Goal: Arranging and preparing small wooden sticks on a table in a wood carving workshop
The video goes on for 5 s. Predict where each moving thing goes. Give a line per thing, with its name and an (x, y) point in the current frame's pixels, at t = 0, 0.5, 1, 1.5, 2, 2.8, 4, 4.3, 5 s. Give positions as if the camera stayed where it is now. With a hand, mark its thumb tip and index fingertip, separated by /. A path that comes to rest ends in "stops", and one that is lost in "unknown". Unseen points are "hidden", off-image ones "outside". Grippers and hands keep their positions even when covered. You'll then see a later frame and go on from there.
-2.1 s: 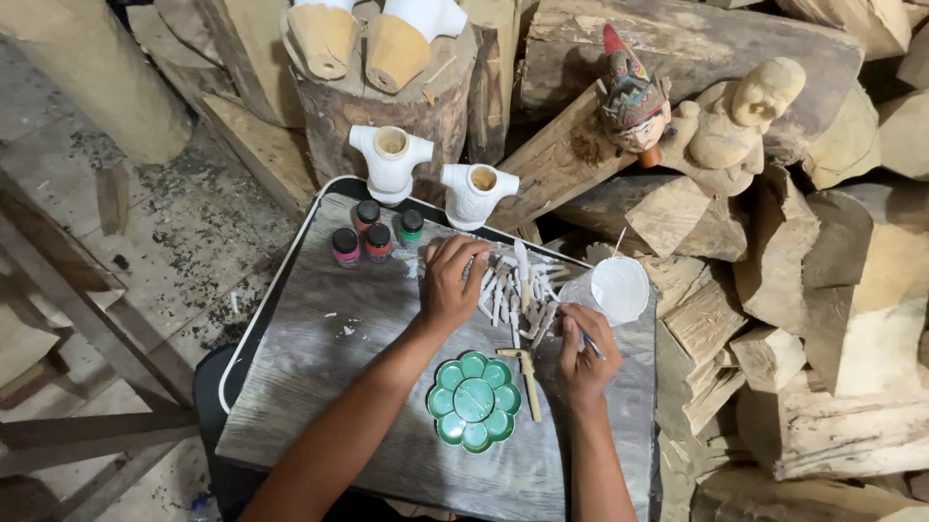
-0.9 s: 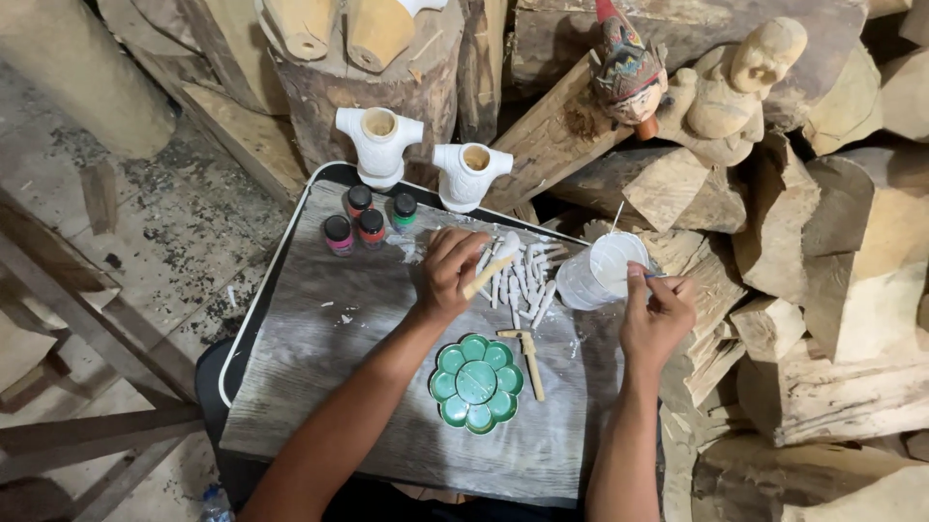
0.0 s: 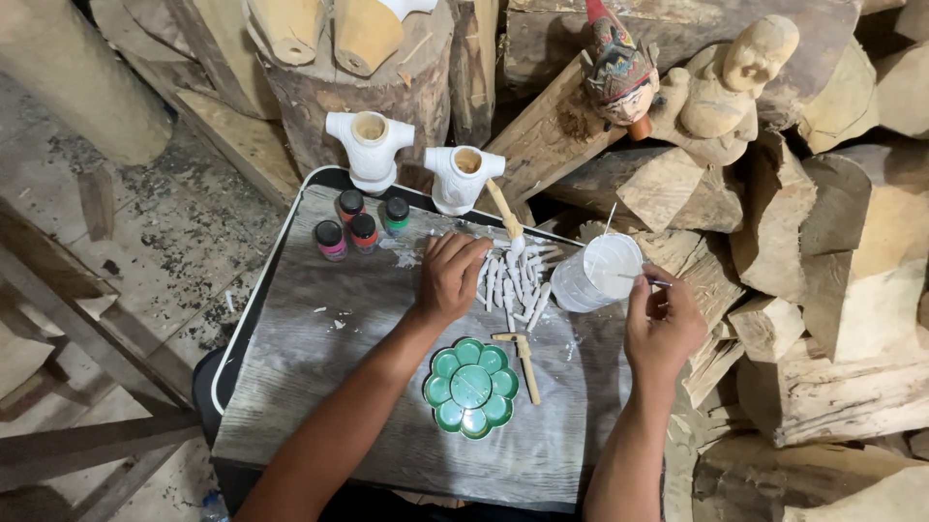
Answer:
thin paintbrush with blue handle: (647, 280) (635, 280) (651, 280) (684, 291) (645, 304) (588, 303) (588, 289) (581, 299) (591, 306)
half-white wooden puppet arm on a skewer: (507, 216) (511, 213) (512, 213) (522, 218) (531, 230) (543, 239) (534, 248) (528, 260) (527, 260)
left hand: (482, 251)/(495, 245) (484, 251)/(498, 244) (486, 250)/(498, 245) (492, 254)/(499, 251) (493, 261)/(503, 260) (500, 266)/(512, 264) (487, 256)/(501, 257) stops
right hand: (644, 279)/(646, 270) (627, 285)/(634, 265) (652, 278)/(665, 258) (716, 304)/(702, 299) (664, 315)/(650, 308) (600, 312)/(585, 302) (604, 304)/(594, 294) (597, 312)/(585, 303) (612, 317)/(593, 308)

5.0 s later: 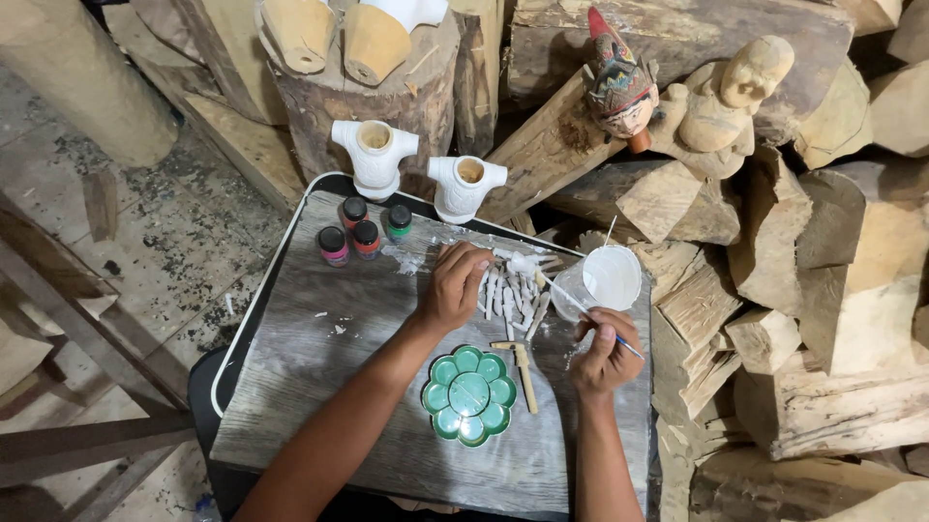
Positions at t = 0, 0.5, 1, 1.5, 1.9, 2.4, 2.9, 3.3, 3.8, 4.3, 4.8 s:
right hand: (611, 327)/(591, 317) (603, 316)/(584, 312) (611, 318)/(594, 310) (600, 315)/(585, 311) (600, 315)/(584, 311) (608, 313)/(590, 311) (606, 308)/(589, 306) (602, 317)/(584, 316) (605, 321)/(586, 321) (608, 311)/(588, 309) (612, 324)/(593, 320)

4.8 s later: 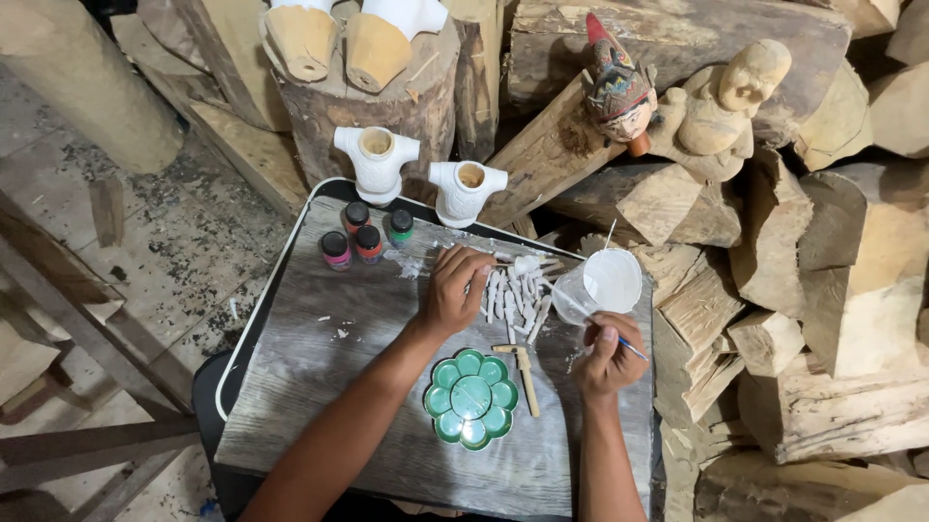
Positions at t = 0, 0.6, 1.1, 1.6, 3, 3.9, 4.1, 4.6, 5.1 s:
thin paintbrush with blue handle: (592, 318) (592, 306) (593, 305) (570, 312) (571, 304) (552, 314) (563, 314) stops
half-white wooden puppet arm on a skewer: (530, 268) (545, 263) (534, 276) (526, 299) (526, 297) (519, 299) stops
left hand: (487, 264)/(497, 264) (505, 282)/(511, 280) (501, 279)/(509, 278) (503, 279)/(512, 274) (503, 267)/(502, 266) (497, 266)/(497, 265) stops
right hand: (613, 326)/(594, 322) (607, 313)/(592, 310) (611, 315)/(594, 308) (572, 310)/(559, 308) (575, 311)/(564, 301) (543, 310)/(536, 311) (554, 307)/(546, 305) stops

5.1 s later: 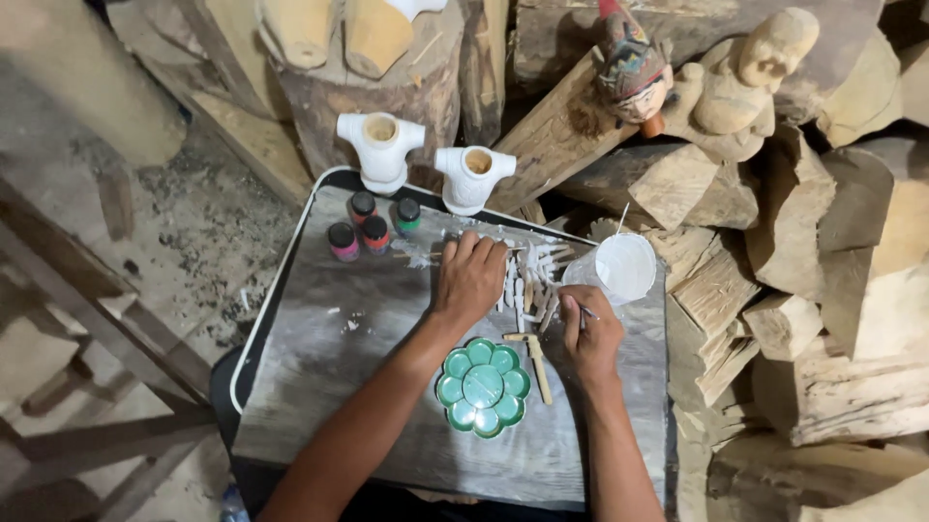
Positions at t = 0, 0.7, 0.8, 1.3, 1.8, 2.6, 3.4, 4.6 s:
right hand: (567, 297)/(558, 296) (560, 298)/(551, 296) (558, 300)/(550, 296) (567, 297)/(557, 295) (561, 298)/(552, 296) (606, 303)/(588, 299) (597, 300)/(580, 300) (585, 297)/(571, 293)

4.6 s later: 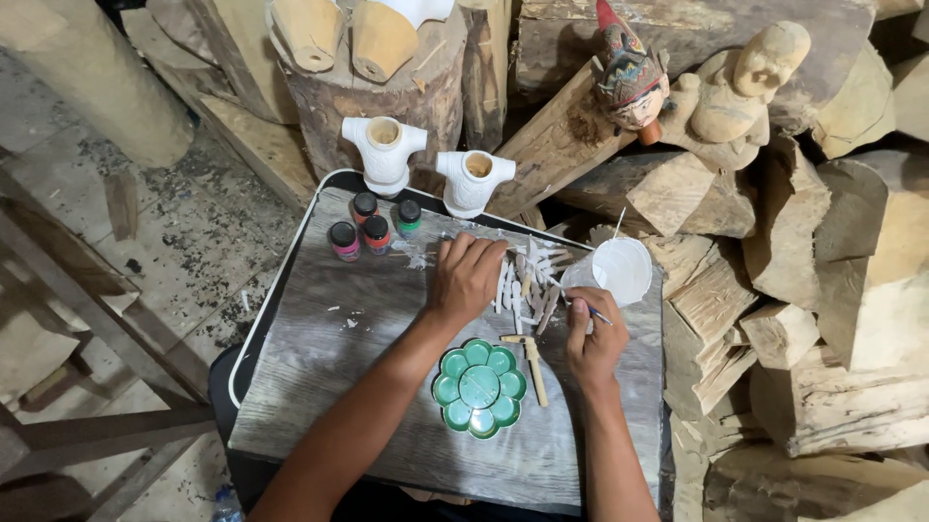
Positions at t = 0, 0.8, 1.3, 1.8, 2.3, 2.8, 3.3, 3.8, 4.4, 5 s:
thin paintbrush with blue handle: (581, 302) (603, 295) (604, 300) (587, 298) (590, 303) (589, 294) (655, 294) (655, 283) (636, 337) (549, 287)
half-white wooden puppet arm on a skewer: (527, 276) (554, 250) (547, 265) (540, 264) (544, 267) (542, 264) (545, 261) (544, 233) stops
left hand: (502, 251)/(507, 249) (512, 269)/(522, 271) (512, 266)/(520, 269) (514, 265)/(518, 264) (519, 267)/(516, 265) (505, 255)/(512, 254) (512, 253)/(519, 255) (523, 237)/(523, 243) (513, 231)/(516, 238) (513, 223)/(514, 233)
right hand: (582, 297)/(568, 294) (625, 315)/(610, 304) (622, 311)/(604, 305) (601, 302)/(582, 301) (597, 302)/(578, 300) (604, 302)/(588, 294) (655, 285)/(646, 286) (639, 275)/(636, 274) (628, 327)/(625, 317) (546, 283)/(542, 268)

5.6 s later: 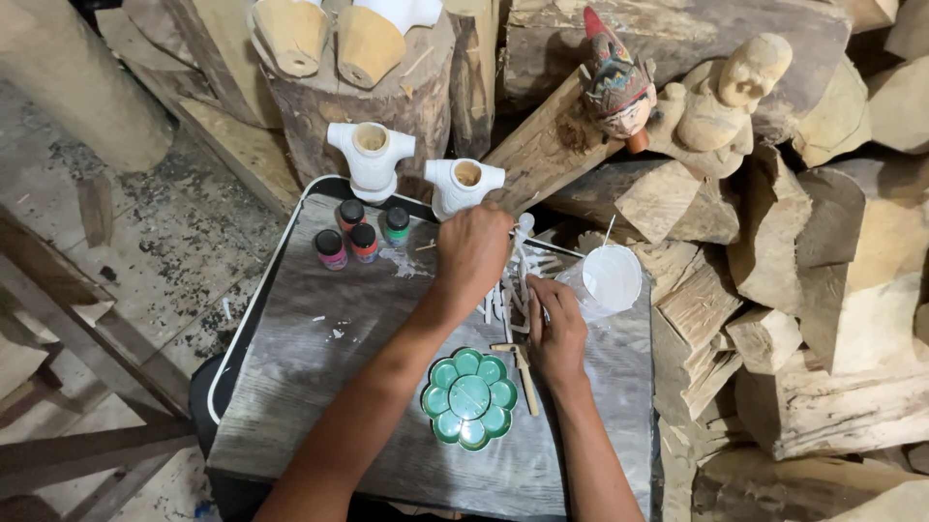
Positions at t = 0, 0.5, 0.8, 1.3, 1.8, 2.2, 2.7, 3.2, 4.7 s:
thin paintbrush with blue handle: (539, 299) (536, 295) (535, 296) (536, 296) (544, 299) (546, 300) (580, 298) (649, 294) (601, 328)
half-white wooden puppet arm on a skewer: (523, 235) (523, 236) (523, 237) (521, 236) (515, 238) (514, 238) (527, 251) (559, 269) (540, 281)
left hand: (500, 226)/(498, 238) (493, 231)/(497, 238) (495, 232)/(499, 240) (498, 229)/(499, 239) (494, 224)/(494, 235) (493, 222)/(489, 231) (502, 236)/(494, 242) (535, 219)/(539, 230) (534, 231)/(540, 239)
right hand: (532, 289)/(526, 275) (530, 289)/(523, 276) (530, 289)/(523, 276) (532, 289)/(527, 275) (538, 290)/(532, 276) (539, 290)/(532, 278) (582, 313)/(579, 303) (636, 288)/(639, 291) (625, 353)/(614, 335)

